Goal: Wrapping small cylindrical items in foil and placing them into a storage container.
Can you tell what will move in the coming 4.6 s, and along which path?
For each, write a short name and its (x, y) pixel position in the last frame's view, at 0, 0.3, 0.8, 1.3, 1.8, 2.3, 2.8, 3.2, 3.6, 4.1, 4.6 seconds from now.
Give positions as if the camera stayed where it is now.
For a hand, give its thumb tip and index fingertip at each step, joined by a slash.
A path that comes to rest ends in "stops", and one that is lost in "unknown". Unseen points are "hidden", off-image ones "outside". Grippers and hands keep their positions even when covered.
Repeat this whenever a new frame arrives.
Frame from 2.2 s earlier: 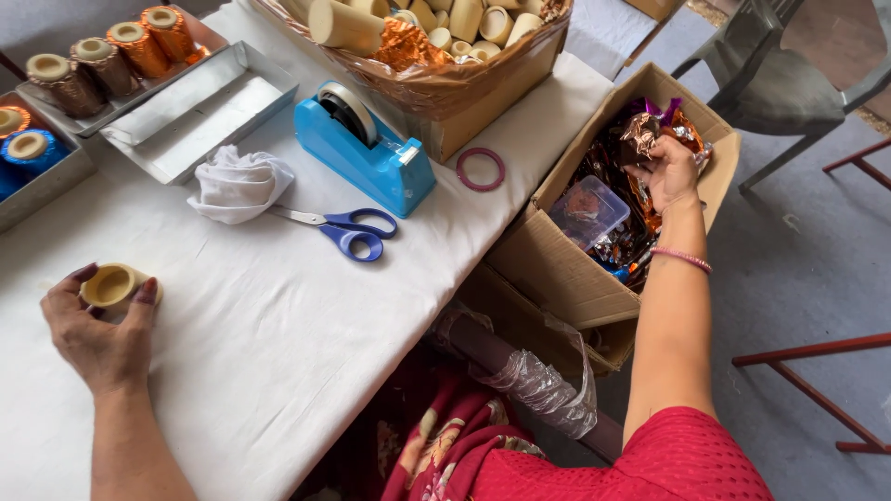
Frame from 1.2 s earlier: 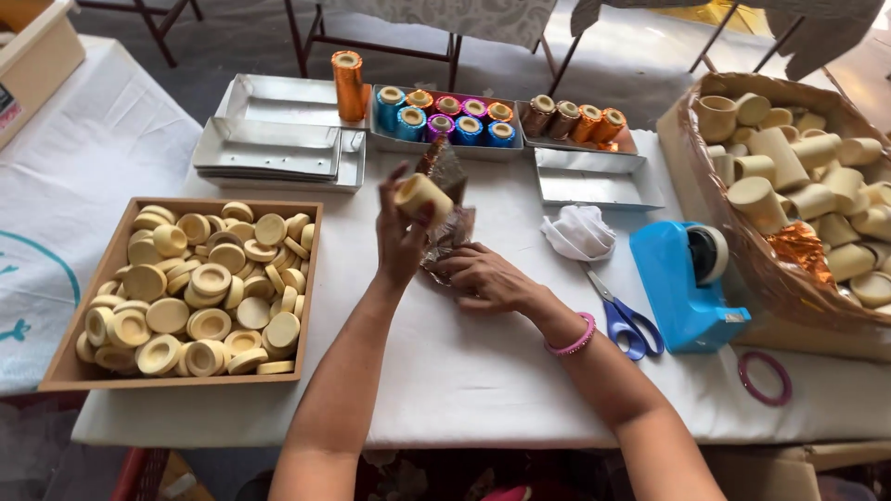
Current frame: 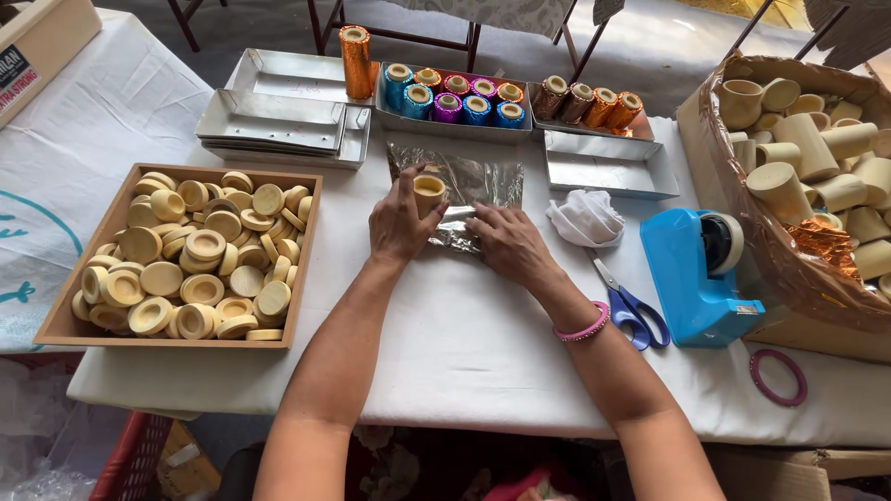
small cream cylindrical cup: (427, 193) (460, 199) (467, 223) (462, 234) (461, 232) (463, 240) (458, 239) (456, 232) (469, 232) (468, 232) hidden
copper-brown and silver foil sheet: (464, 195) (477, 233) (473, 248) (469, 223) (470, 219) (471, 224) (468, 212) (467, 209) (473, 212) (476, 212) (481, 215)
left hand: (448, 204)/(419, 164) (476, 210)/(453, 168) (479, 225)/(468, 199) (458, 271)/(454, 201) (463, 259)/(458, 221) (458, 264)/(460, 225) (456, 232)/(458, 227) (453, 250)/(457, 225) (458, 289)/(466, 224) (439, 255)/(458, 220) (466, 224)/(450, 220)
right hand: (475, 238)/(464, 224) (464, 244)/(468, 232) (464, 249)/(482, 184) (472, 259)/(467, 216) (454, 290)/(471, 247) (461, 310)/(480, 287) (472, 255)/(477, 251) (466, 252)/(479, 230) (470, 253)/(480, 215) (479, 251)/(480, 225) (479, 233)/(485, 232)

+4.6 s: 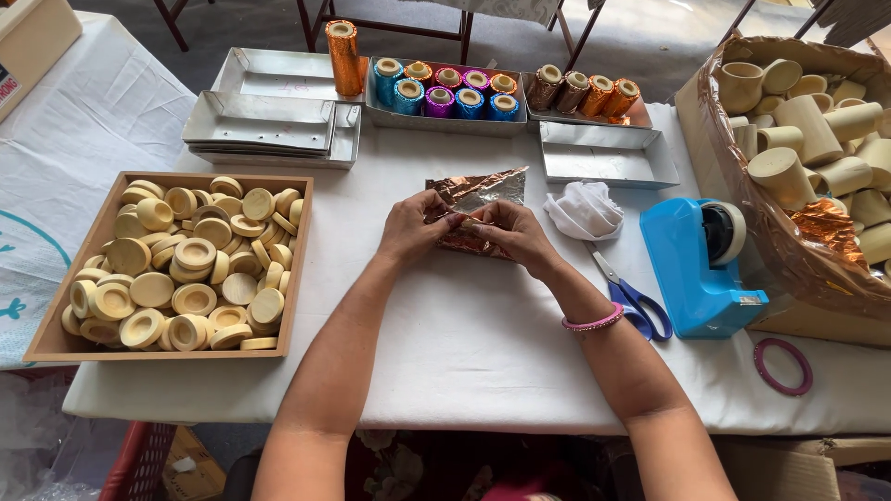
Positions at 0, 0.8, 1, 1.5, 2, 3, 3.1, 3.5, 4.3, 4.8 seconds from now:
copper-brown and silver foil sheet: (476, 209) (466, 215) (458, 212) (460, 212) (461, 224) (472, 228) (472, 224) (475, 226) (478, 236) (472, 230)
left hand: (461, 219)/(445, 215) (442, 199)/(441, 207) (416, 179)/(394, 167) (458, 253)/(461, 220) (459, 263)/(460, 223) (464, 239)/(459, 223) (464, 240)/(458, 223) (461, 233)/(458, 221) (462, 232)/(458, 227) (454, 231)/(458, 224)
right hand: (475, 227)/(481, 226) (461, 261)/(462, 228) (458, 260)/(461, 229) (464, 250)/(467, 190) (479, 220)/(472, 199) (488, 210)/(488, 197) (491, 204)/(491, 199) (482, 216)/(488, 202) (480, 217)/(485, 201) (477, 227)/(478, 213)

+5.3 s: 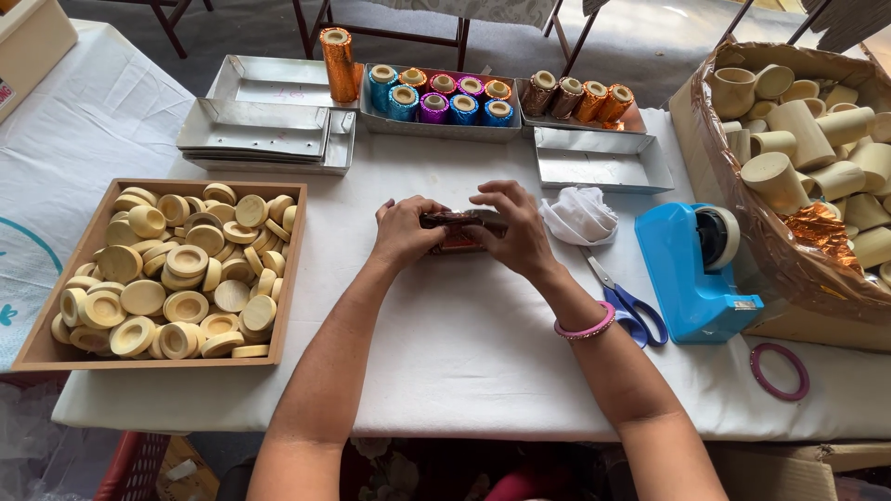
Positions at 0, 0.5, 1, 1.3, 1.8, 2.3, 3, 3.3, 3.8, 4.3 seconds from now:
left hand: (442, 233)/(445, 219) (437, 214)/(437, 215) (450, 255)/(448, 222) (467, 268)/(453, 242) (456, 273)/(463, 243) (454, 286)/(455, 238) (456, 275)/(447, 243) (458, 269)/(451, 237) (468, 258)/(452, 225) (447, 266)/(445, 231)
right hand: (472, 229)/(472, 206) (466, 252)/(459, 223) (464, 265)/(460, 203) (469, 227)/(474, 241) (480, 231)/(480, 219) (464, 255)/(472, 243) (469, 241)/(469, 246) (469, 239)/(467, 242) (464, 259)/(460, 231) (467, 261)/(466, 230)

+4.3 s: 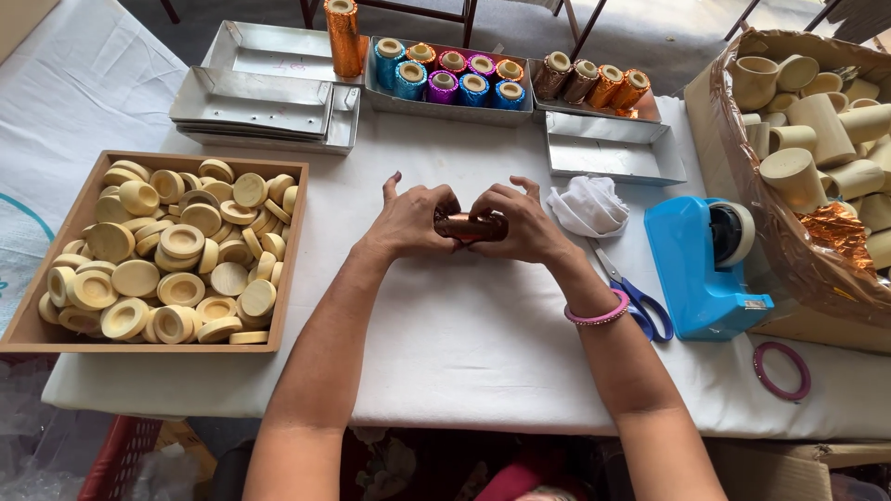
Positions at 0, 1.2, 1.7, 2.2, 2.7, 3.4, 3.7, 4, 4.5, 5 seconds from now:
copper-brown and silver foil sheet: (466, 228) (477, 216) (471, 218) (466, 220) (480, 212) (488, 209) (487, 206) (486, 203) (492, 213) (485, 212)
left hand: (456, 250)/(454, 214) (461, 234)/(468, 200) (468, 236)/(463, 213) (461, 221)/(455, 207) (475, 229)/(467, 210) (471, 223)/(468, 206) (467, 223)/(463, 205) (469, 221)/(463, 205) (479, 232)/(472, 214) (487, 227)/(475, 213)
right hand: (476, 246)/(476, 214) (482, 235)/(483, 195) (478, 240)/(474, 214) (475, 234)/(472, 212) (493, 227)/(495, 218) (754, 269)/(744, 272) (764, 284)/(757, 285) (745, 303)/(740, 296) (509, 227)/(507, 201) (486, 207)/(502, 178)

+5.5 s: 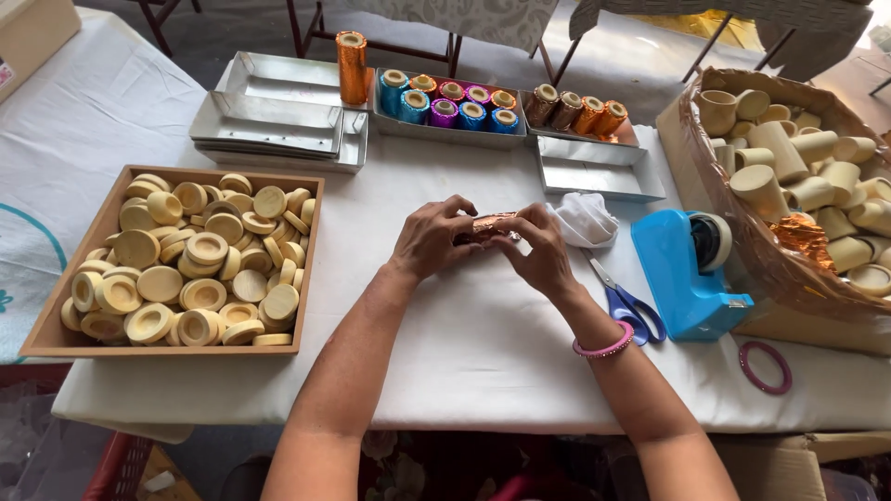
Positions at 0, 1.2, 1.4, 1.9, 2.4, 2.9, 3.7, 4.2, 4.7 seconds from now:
copper-brown and silver foil sheet: (487, 228) (466, 213) (474, 218) (476, 223) (474, 224) (481, 226) (472, 222) (460, 222) (471, 222)
left hand: (481, 243)/(479, 221) (483, 234)/(448, 157) (481, 245)/(466, 174) (482, 248)/(468, 175) (482, 248)/(484, 201) (483, 245)/(487, 185) (466, 225)/(466, 179) (461, 206)/(457, 190) (486, 222)/(462, 172)
right hand: (493, 246)/(498, 221) (480, 238)/(487, 169) (470, 254)/(477, 218) (467, 229)/(468, 220) (487, 250)/(502, 230) (505, 224)/(505, 228) (475, 214)/(494, 180) (478, 214)/(478, 191) (480, 213)/(478, 206)

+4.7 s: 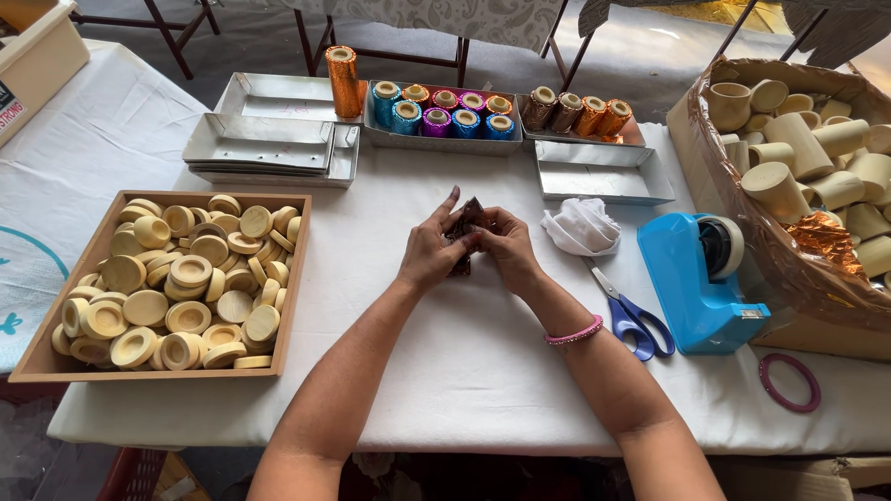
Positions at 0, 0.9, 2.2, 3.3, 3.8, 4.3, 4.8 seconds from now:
left hand: (478, 235)/(453, 186) (454, 221)/(459, 216) (444, 240)/(448, 234) (456, 249)/(465, 242) (460, 257)/(463, 254) (474, 247)/(466, 251) (471, 249)/(470, 245)
right hand: (473, 226)/(472, 219) (468, 237)/(465, 203) (461, 254)/(458, 234) (468, 224)/(469, 215) (515, 227)/(516, 215) (780, 289)/(785, 295) (777, 300)/(767, 302)

